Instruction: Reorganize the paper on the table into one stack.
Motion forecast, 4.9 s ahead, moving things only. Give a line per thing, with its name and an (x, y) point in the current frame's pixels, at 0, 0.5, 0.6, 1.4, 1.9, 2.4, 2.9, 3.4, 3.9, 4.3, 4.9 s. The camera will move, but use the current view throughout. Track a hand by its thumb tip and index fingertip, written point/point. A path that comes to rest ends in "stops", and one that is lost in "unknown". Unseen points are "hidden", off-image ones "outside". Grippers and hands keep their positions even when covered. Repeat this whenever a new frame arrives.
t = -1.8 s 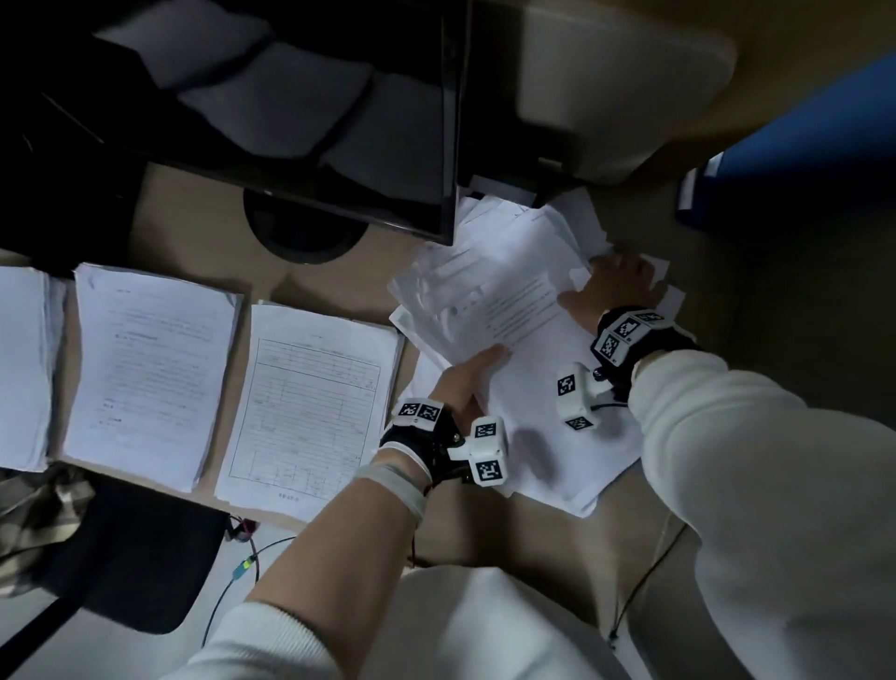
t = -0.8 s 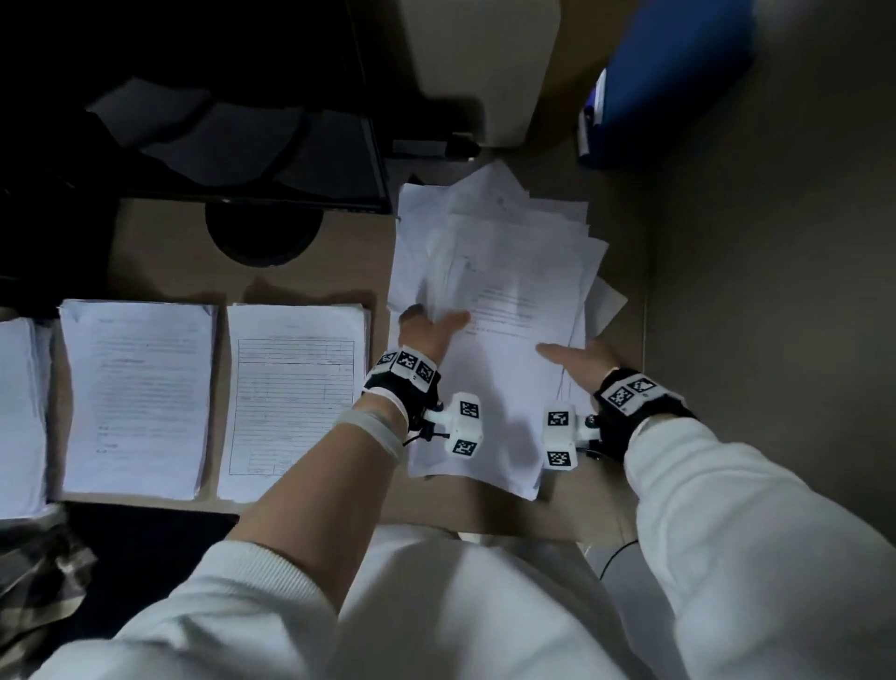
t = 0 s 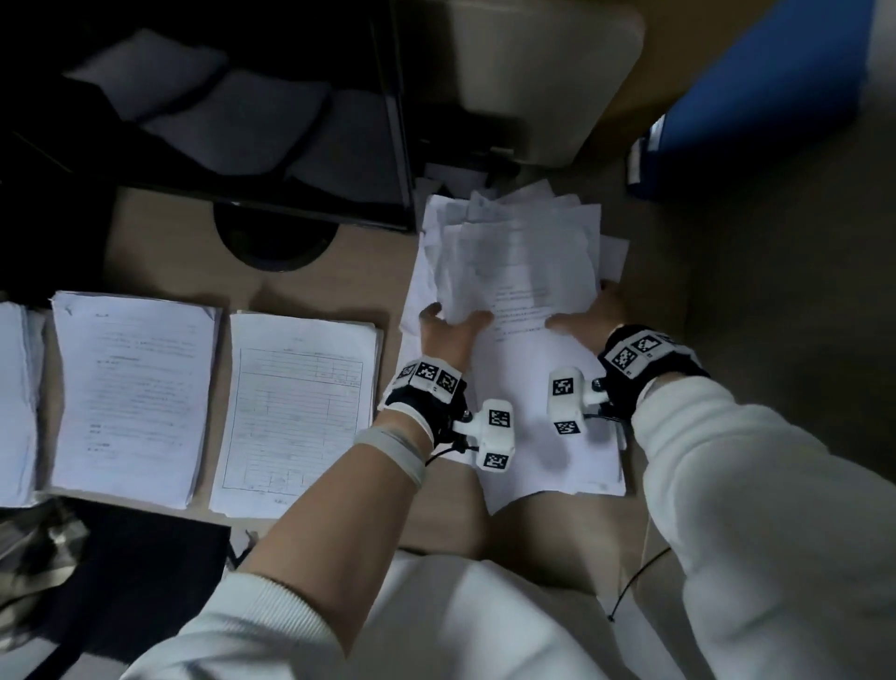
bundle of white papers: (529, 344) (565, 361) (569, 378) (568, 394) (543, 385) (525, 340) (535, 331) (577, 397) (536, 357) (519, 350) (511, 373)
left hand: (490, 316)/(443, 311) (499, 351)/(449, 323) (506, 358)/(461, 340) (540, 395)/(511, 377) (517, 381)/(484, 380) (512, 337)/(488, 342) (494, 333)/(479, 352) (549, 378)/(529, 386) (501, 325)/(479, 342) (487, 323)/(458, 322) (501, 348)/(474, 324)
right hand: (545, 319)/(590, 290) (624, 351)/(642, 349) (636, 369)/(652, 362) (598, 396)/(622, 398) (577, 392)/(586, 380) (583, 284)/(569, 268) (560, 284)/(587, 270) (601, 370)/(630, 360) (594, 370)/(595, 394) (547, 348)/(586, 373) (523, 355)/(551, 374)

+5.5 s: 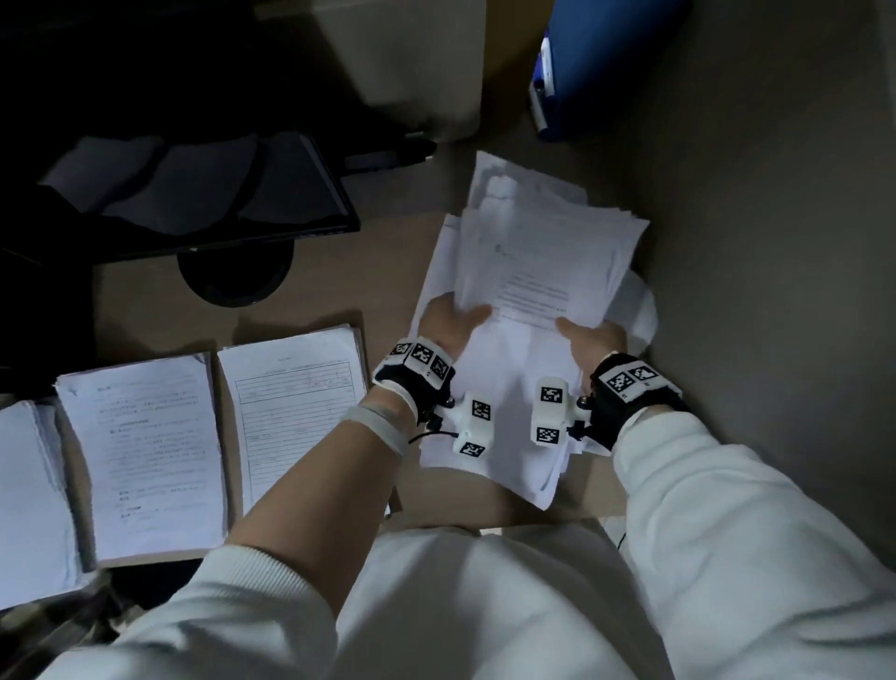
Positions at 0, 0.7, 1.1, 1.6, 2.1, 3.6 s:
bundle of white papers: (521, 329) (448, 329) (497, 330) (523, 347) (500, 342) (537, 356)
left hand: (486, 305)/(469, 305) (413, 337)/(394, 332) (405, 333)/(412, 349) (409, 353)/(410, 356) (434, 331)/(421, 325) (457, 344)/(405, 326)
right hand: (552, 319)/(571, 331) (483, 315)/(490, 312) (545, 306)/(554, 306) (583, 328)/(596, 331) (530, 322)/(559, 313) (598, 359)/(602, 362)

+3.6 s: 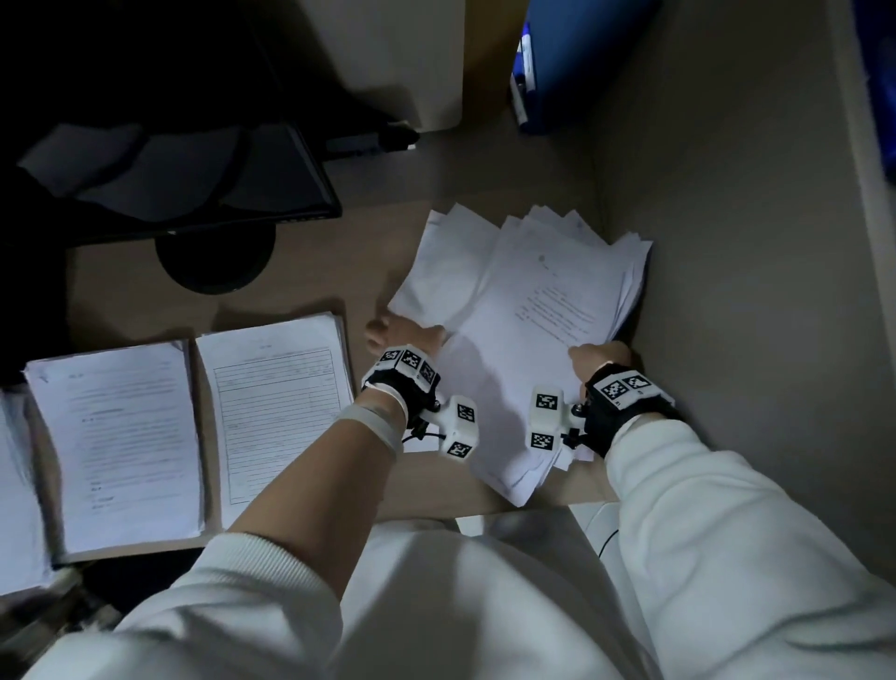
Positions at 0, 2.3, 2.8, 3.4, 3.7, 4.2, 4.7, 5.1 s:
bundle of white papers: (521, 344) (449, 405) (459, 393) (498, 302) (498, 316) (488, 307) (510, 189) (456, 286)
left hand: (441, 332)/(390, 313) (429, 426)/(414, 438) (445, 407)/(447, 440) (440, 299)/(418, 317) (458, 319)/(426, 303) (442, 310)/(429, 297) (416, 281)/(366, 232) (391, 287)/(362, 261)
right hand: (580, 346)/(585, 350) (450, 352)/(467, 337) (466, 350)/(483, 326) (527, 294)/(544, 292) (507, 334)/(541, 356) (514, 332)/(537, 326) (568, 274)/(581, 235) (504, 293)/(520, 269)

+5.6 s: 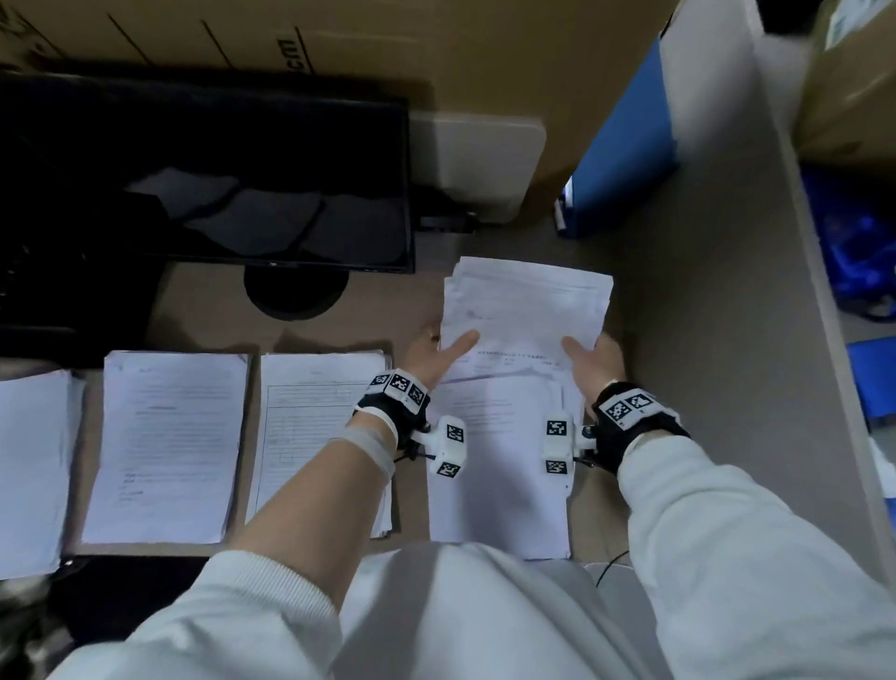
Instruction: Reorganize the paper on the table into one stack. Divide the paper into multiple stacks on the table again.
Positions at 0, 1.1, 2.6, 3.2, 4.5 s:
bundle of white papers: (515, 372) (537, 308) (437, 365) (164, 505) (77, 569)
blank white sheet: hidden hidden hidden (123, 406) (143, 505)
left hand: (477, 331)/(451, 327) (487, 334)/(475, 333) (391, 429)/(360, 343) (168, 489)/(218, 490) (107, 563)/(122, 539)
right hand: (563, 336)/(571, 335) (565, 324)/(584, 323) (497, 364)/(494, 372) (214, 529)/(229, 421) (35, 446)/outside

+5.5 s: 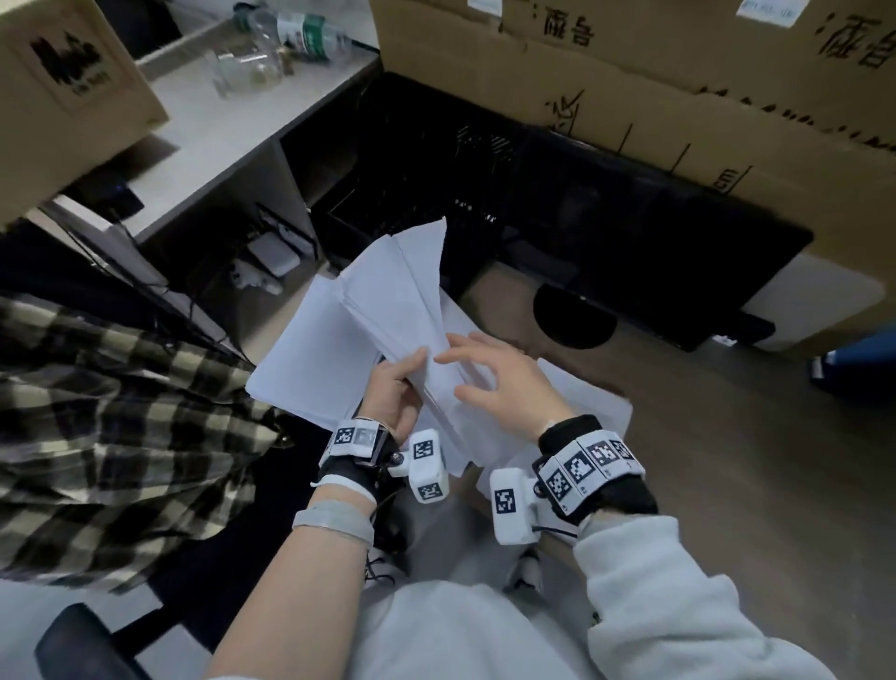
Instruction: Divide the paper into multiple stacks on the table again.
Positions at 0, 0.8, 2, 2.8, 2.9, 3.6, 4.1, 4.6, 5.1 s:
bundle of white papers: (413, 344) (338, 396) (273, 349) (377, 369) (381, 376) (243, 380) (287, 352) (383, 369) (437, 365)
blank white sheet: (424, 266) (417, 349) (298, 336) (298, 336) (298, 336) hidden hidden hidden hidden
blank white sheet: hidden hidden hidden (451, 368) (449, 373) (348, 345) (283, 358) stops
left hand: (428, 350)/(439, 351) (327, 391)/(327, 386) (262, 339)/(276, 342) (372, 371)/(376, 372) (375, 378)/(379, 380) (239, 383)/(242, 385) (273, 343)/(303, 347) (388, 367)/(396, 372) (446, 369)/(450, 376)
right hand: (461, 387)/(436, 357) (450, 364)/(468, 385) (282, 362)/(300, 325) (457, 371)/(465, 394) (463, 382)/(475, 404) (371, 362)/(370, 373) (283, 386)/(301, 331) (380, 398)/(398, 343) (491, 368)/(487, 351)

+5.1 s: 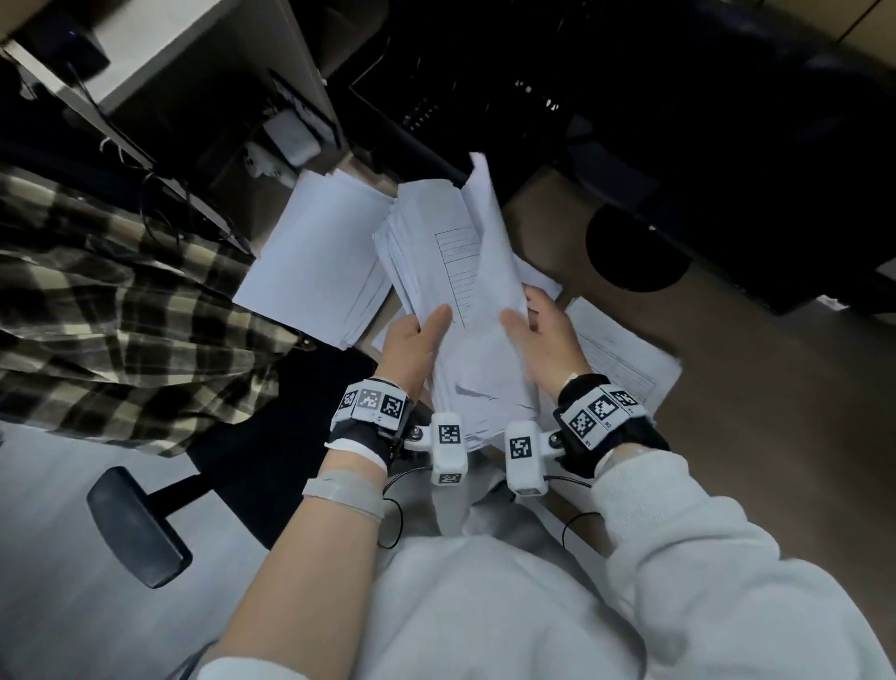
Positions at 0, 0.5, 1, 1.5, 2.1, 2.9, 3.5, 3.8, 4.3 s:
bundle of white papers: (441, 301) (400, 296) (304, 255) (232, 249) (285, 249) (457, 322) (553, 349) (586, 358) (556, 374)
blank white sheet: (494, 287) (441, 292) (370, 235) (363, 234) (322, 259) stops
sheet with printed table: (456, 273) (381, 266) (317, 259) (247, 256) (295, 248) (531, 320) (648, 379) (664, 362) (744, 393)
left hand: (449, 308)/(457, 315) (401, 295)/(414, 307) (306, 270)/(313, 271) (233, 263)/(240, 267) (273, 247)/(289, 255) (451, 336)/(453, 341) (532, 368)/(532, 368) (582, 391)/(581, 382) (571, 398)/(559, 398)
right hand: (505, 313)/(506, 291) (449, 296)/(460, 318) (380, 260)/(383, 272) (395, 279)/(404, 284) (303, 275)/(326, 241) (547, 340)/(558, 372) (658, 419)/(655, 438) (633, 413)/(641, 406) (788, 457)/(793, 460)

